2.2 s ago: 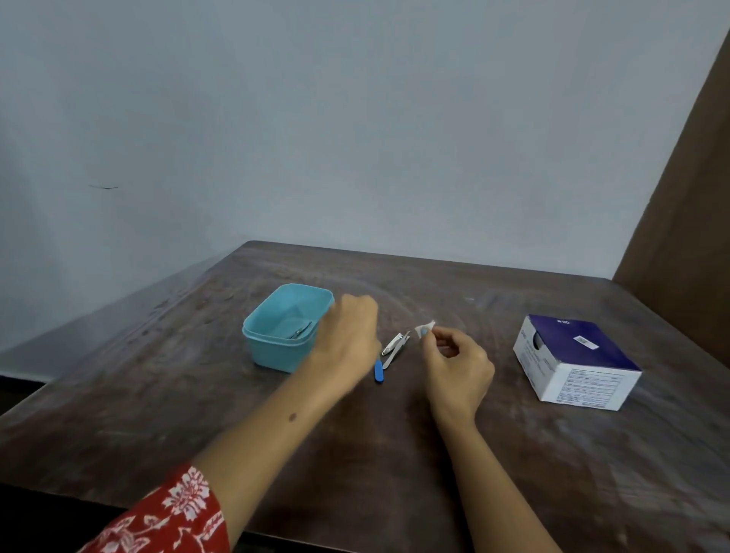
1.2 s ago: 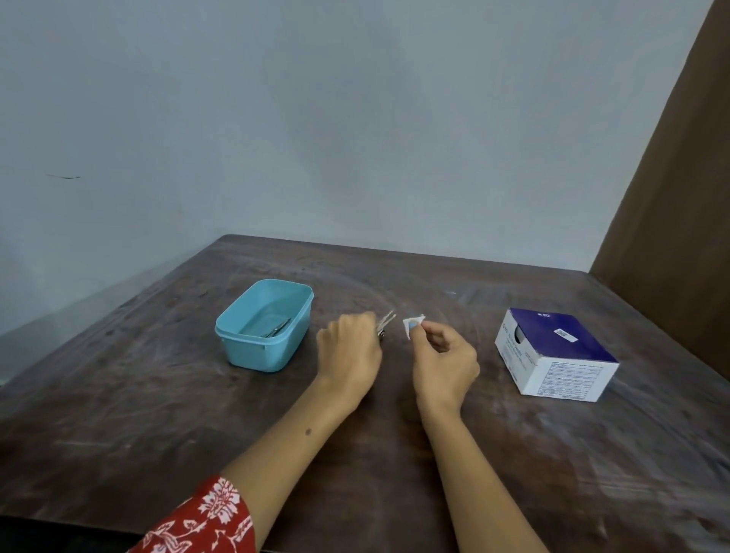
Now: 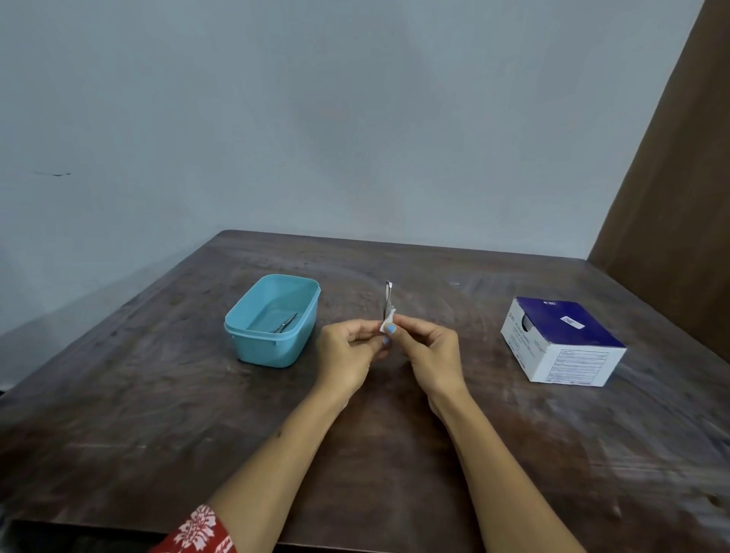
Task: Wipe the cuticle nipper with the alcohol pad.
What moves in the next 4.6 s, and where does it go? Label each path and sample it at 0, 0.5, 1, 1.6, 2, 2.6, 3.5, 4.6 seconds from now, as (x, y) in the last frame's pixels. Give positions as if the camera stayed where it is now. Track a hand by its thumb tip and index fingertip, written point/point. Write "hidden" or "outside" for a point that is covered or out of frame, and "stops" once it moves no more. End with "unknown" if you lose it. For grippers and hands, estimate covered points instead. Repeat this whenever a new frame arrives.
white alcohol pad: (388, 323) (391, 321) (398, 316) (393, 321) (396, 318) (393, 321) (396, 317) (406, 310)
metal cuticle nipper: (388, 306) (394, 308) (402, 307) (400, 303) (402, 303) (400, 304) (402, 302) (406, 306)
left hand: (386, 340)/(388, 325) (388, 342)/(391, 330) (395, 346)/(401, 334) (387, 337)/(396, 333) (391, 340)/(399, 336) (389, 340)/(399, 336) (391, 339)/(399, 335) (391, 345)/(397, 342)
right hand: (388, 326)/(388, 316) (389, 323)/(387, 322) (397, 318)/(398, 317) (391, 322)/(391, 324) (395, 320)/(396, 320) (390, 321)/(392, 325) (392, 316)/(392, 321) (402, 311)/(402, 309)

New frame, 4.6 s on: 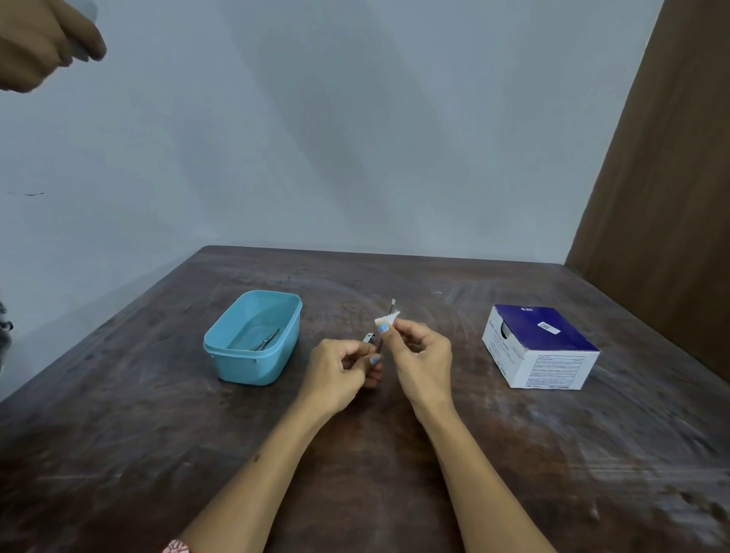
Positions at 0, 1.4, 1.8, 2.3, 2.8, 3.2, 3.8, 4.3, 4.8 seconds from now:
white alcohol pad: (387, 322) (381, 325) (372, 335) (375, 334) (370, 339) (371, 342) (373, 347) (373, 349) (371, 341)
metal cuticle nipper: (387, 318) (385, 314) (380, 315) (381, 316) (363, 325) stops
left hand: (373, 357)/(379, 354) (370, 356)/(378, 349) (367, 354)/(379, 346) (367, 352)/(377, 341) (361, 328)/(358, 317) (365, 332)/(365, 328) stops
right hand: (383, 324)/(382, 321) (377, 328)/(376, 330) (370, 334)/(368, 338) (370, 333)/(368, 335) (367, 346)/(363, 341) (369, 347)/(366, 339) (371, 346)/(368, 344) stops

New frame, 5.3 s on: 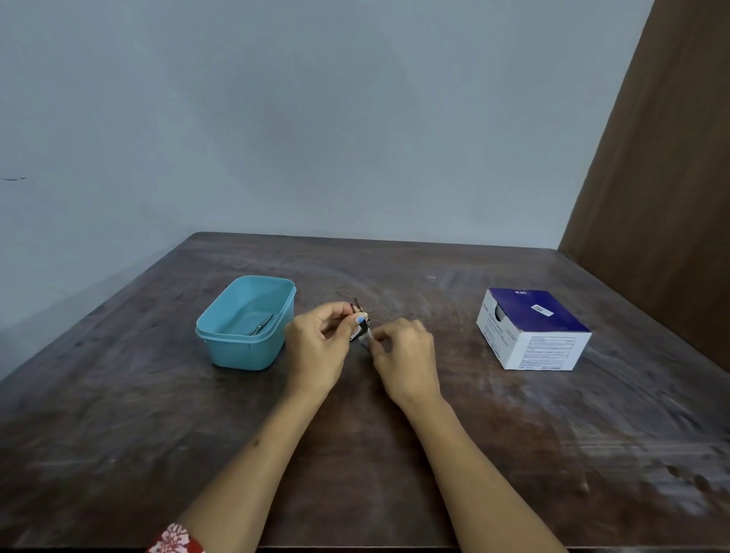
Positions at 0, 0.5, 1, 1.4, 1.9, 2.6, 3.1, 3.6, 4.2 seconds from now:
white alcohol pad: (370, 333) (368, 332) (378, 327) (378, 325) (379, 323) (380, 321) (382, 320) (381, 321) (375, 325)
metal cuticle nipper: (363, 317) (364, 316) (372, 309) (380, 308) (377, 305) (381, 306) (379, 306) (376, 305) (372, 302)
left hand: (359, 317)/(359, 310) (363, 318)/(360, 308) (371, 314)/(370, 307) (377, 313)/(378, 307) (373, 311)/(376, 305) (374, 311)/(378, 303) (375, 312)/(379, 308) (372, 313)/(376, 306) (370, 310)/(373, 305)
right hand: (368, 333)/(366, 334) (369, 338)/(364, 337) (377, 333)/(370, 330) (381, 335)/(375, 344) (380, 329)/(376, 328) (379, 334)/(375, 341) (380, 327)/(377, 325) (378, 327)/(378, 322) (381, 324)/(371, 318)

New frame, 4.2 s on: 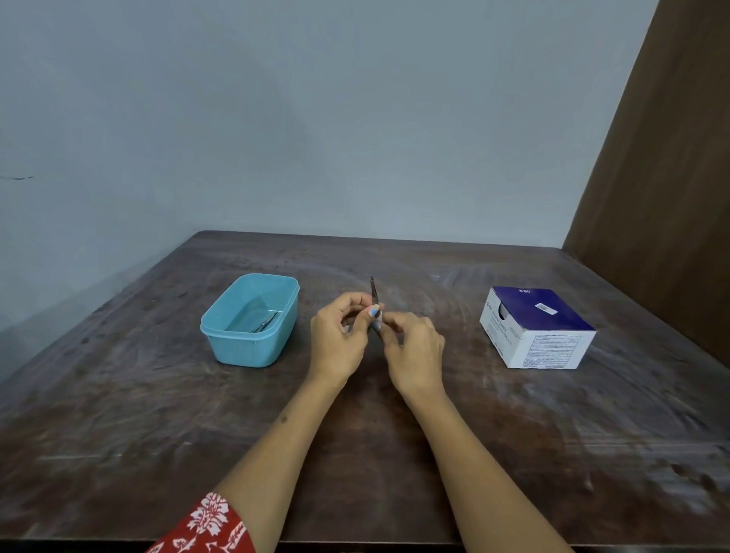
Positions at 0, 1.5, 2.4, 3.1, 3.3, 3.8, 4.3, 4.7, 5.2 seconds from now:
white alcohol pad: (378, 323) (388, 301) (392, 301) (385, 307) (396, 300) (393, 303) (399, 300) (401, 300) (392, 304)
metal cuticle nipper: (375, 299) (382, 300) (389, 315) (390, 295) (398, 298) (398, 294) (401, 299) (402, 300) (397, 294)
left hand: (373, 307)/(376, 302) (380, 318)/(381, 301) (381, 333)/(389, 314) (378, 327)/(387, 312) (384, 330)/(393, 318) (380, 328)/(392, 314) (384, 330)/(394, 315) (384, 332)/(394, 315) (380, 328)/(393, 310)
right hand: (384, 322)/(374, 316) (390, 307)/(386, 295) (393, 301)/(390, 295) (387, 306)/(384, 302) (396, 299)/(393, 297) (392, 302)/(392, 300) (398, 300)/(398, 299) (399, 299)/(399, 299) (391, 302)/(391, 303)

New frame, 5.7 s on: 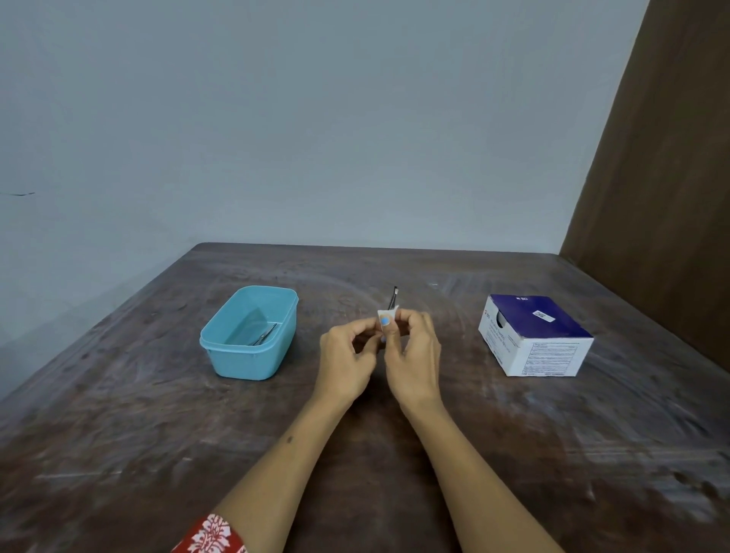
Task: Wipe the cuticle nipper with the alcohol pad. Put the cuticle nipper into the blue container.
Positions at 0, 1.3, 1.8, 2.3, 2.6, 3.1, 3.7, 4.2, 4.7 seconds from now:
white alcohol pad: (387, 317) (389, 315) (401, 306) (402, 306) (399, 308) (406, 303) (382, 318) (382, 324) (384, 332)
metal cuticle nipper: (391, 303) (394, 305) (391, 326) (394, 329) (396, 314) (399, 332) (373, 308) (375, 307) (352, 280)
left hand: (377, 337)/(390, 316) (377, 333)/(385, 317) (386, 339)/(395, 324) (390, 346)/(397, 332) (387, 343)/(397, 329) (392, 350)/(400, 338) (371, 308)/(367, 297) (375, 309)/(365, 297) (348, 275)/(346, 268)
right hand: (385, 314)/(385, 316) (386, 314)/(385, 315) (398, 308)/(398, 308) (399, 307)/(397, 304) (398, 309)/(396, 309) (405, 305)/(405, 305) (379, 324)/(379, 326) (384, 329)/(380, 329) (390, 331)/(384, 330)

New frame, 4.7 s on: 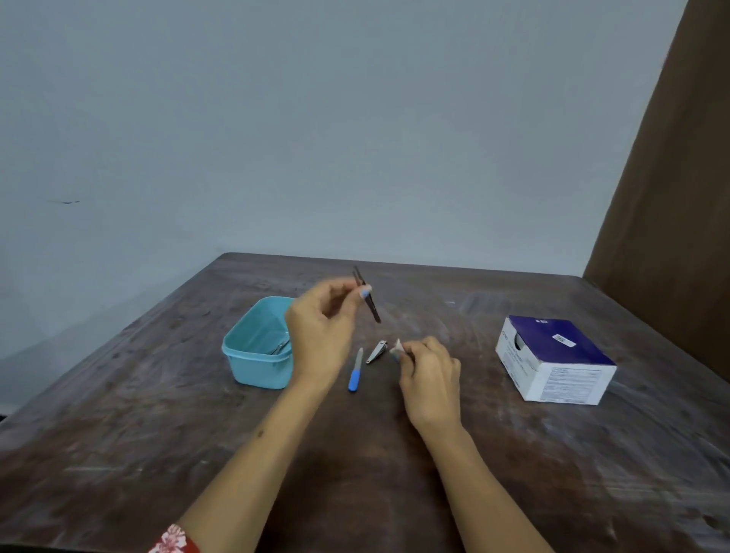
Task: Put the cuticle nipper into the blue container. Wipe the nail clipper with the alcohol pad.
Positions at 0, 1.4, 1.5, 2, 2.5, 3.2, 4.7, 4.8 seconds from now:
white alcohol pad: (397, 348) (413, 341) (413, 337) (416, 343) (400, 338) (396, 334) (408, 327) (400, 332)
metal cuticle nipper: (367, 295) (280, 345) stops
silver nail clipper: (378, 351) (386, 345) (384, 345) (394, 341) (393, 336) (392, 334) (405, 334) (401, 332)
left hand: (363, 290)/(362, 284) (371, 359)/(372, 348) (371, 359)/(372, 349) (390, 348)/(396, 342) (388, 354)/(395, 333) (387, 350)/(389, 325) (398, 357)/(404, 342) (392, 355)/(399, 341)
right hand: (402, 347)/(397, 346) (411, 342)/(409, 333) (409, 335)/(411, 336) (413, 344)/(412, 339) (409, 340)/(402, 334) (403, 333)/(403, 331) (407, 327)/(406, 329) (397, 332)/(401, 333)

